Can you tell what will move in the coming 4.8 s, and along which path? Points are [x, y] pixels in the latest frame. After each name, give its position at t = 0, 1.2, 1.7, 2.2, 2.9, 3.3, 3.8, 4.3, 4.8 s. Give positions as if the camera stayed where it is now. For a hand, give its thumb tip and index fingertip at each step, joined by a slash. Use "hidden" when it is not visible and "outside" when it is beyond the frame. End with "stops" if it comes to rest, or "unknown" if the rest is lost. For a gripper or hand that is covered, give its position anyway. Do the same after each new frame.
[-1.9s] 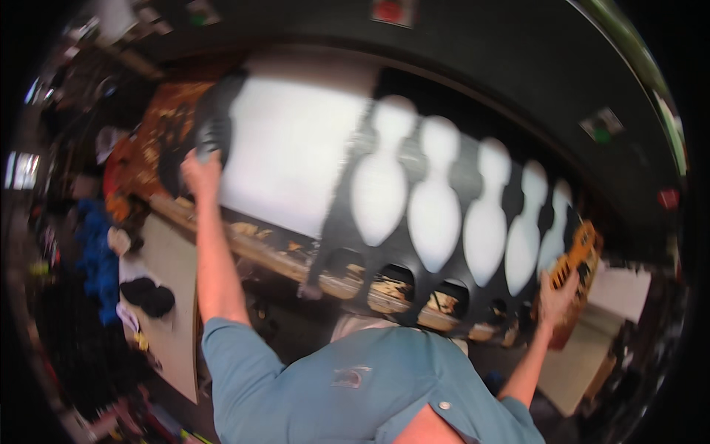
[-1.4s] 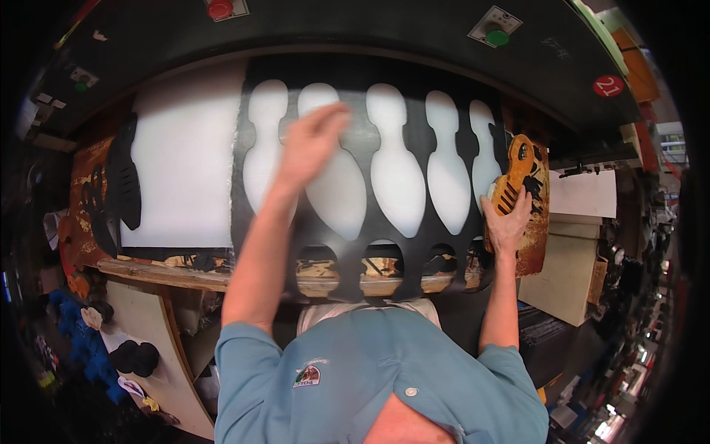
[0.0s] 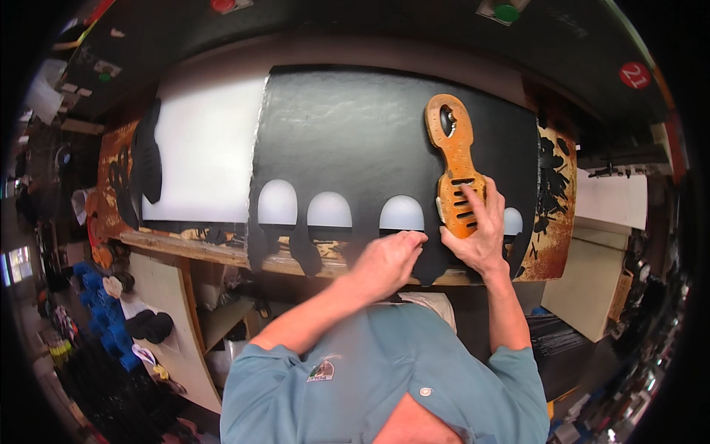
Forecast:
orange wooden cutting die: [458, 166] [330, 131] [337, 135] [343, 145] [343, 145] [343, 145] [343, 145] [323, 119] [377, 130]
large black sheet with cutouts: [388, 155] [380, 167] [394, 176] [398, 183] [380, 204] [380, 203] [387, 185] [393, 149] [394, 157]
sliding press table with white cutting board: [327, 161] [327, 161] [325, 178] [333, 198] [343, 217] [336, 217] [315, 190] [307, 162] [307, 162]
left hand: [416, 247]/[418, 237] [296, 148]/[283, 127] [341, 236]/[342, 231] [358, 233]/[351, 227] [364, 218]/[354, 214] [367, 219]/[356, 212] [361, 233]/[356, 224] [316, 157]/[303, 134] [353, 174]/[326, 139]
right hand: [450, 228]/[466, 184] [379, 200]/[384, 137] [379, 191]/[386, 135] [426, 186]/[437, 168] [448, 227]/[453, 227] [450, 227]/[455, 224] [459, 220]/[464, 216] [357, 179]/[345, 123] [409, 177]/[402, 130]

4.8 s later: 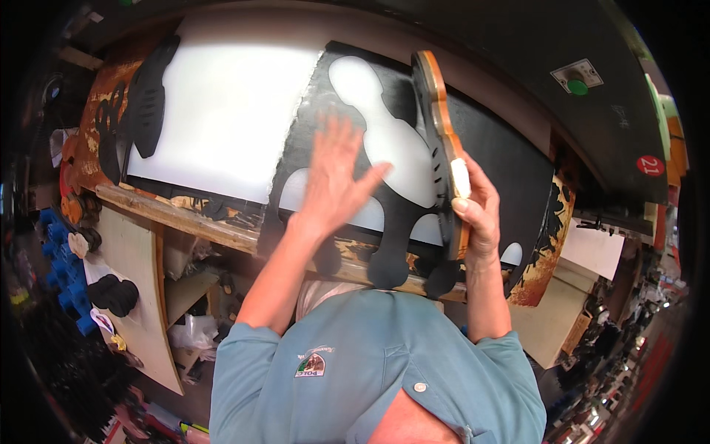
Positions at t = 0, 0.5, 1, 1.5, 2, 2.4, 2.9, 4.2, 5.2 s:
orange wooden cutting die: [446, 150] [446, 163] [486, 171] [478, 164] [478, 164] [477, 164] [478, 156] [470, 160] hidden
large black sheet with cutouts: [427, 161] [427, 161] [427, 161] [427, 161] [427, 161] [427, 161] [427, 161] [427, 161] [415, 202]
black slotted cut piece: [429, 150] [425, 158] [349, 140] [212, 95] [161, 97] [152, 102] [137, 116] stops
sliding press table with white cutting board: [338, 150] [338, 150] [338, 150] [338, 150] [338, 150] [338, 150] [338, 150] [370, 173] [374, 214]
left hand: [384, 177]/[363, 132] [414, 218]/[414, 186] [312, 170]/[311, 153] [187, 121]/[184, 111] [145, 119]/[134, 120] [134, 130]/[120, 127] [237, 78]/[230, 64] [389, 249]/[395, 249] [392, 227]/[383, 221]
right hand: [456, 202]/[448, 148] [445, 201]/[437, 157] [470, 213]/[491, 173] [459, 217]/[484, 178] [461, 217]/[484, 179] [456, 217]/[481, 181] [469, 221]/[487, 170] [481, 206]/[511, 188] [457, 252]/[458, 252]

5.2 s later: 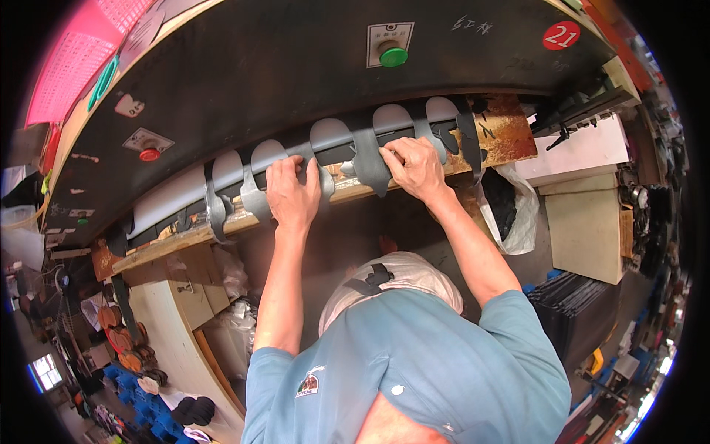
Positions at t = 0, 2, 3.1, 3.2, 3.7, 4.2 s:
orange wooden cutting die: hidden [316, 106] [334, 81] [340, 78] [324, 106] [357, 91]
large black sheet with cutouts: [344, 150] [320, 147] [301, 142] stops
black slotted cut piece: hidden hidden hidden [274, 46] [278, 57] [241, 122]
sliding press table with white cutting board: [300, 166] [269, 158] stops
left hand: [313, 163]/[299, 160] [211, 148]/[197, 144] [251, 125]/[239, 112] [270, 121]/[251, 108] [336, 167]/[328, 128] [230, 175]/[235, 167]
right hand: [386, 152]/[389, 153] [360, 127]/[364, 87] [350, 108]/[348, 88] [353, 109]/[357, 90] [326, 129]/[335, 114] [363, 126]/[375, 98]

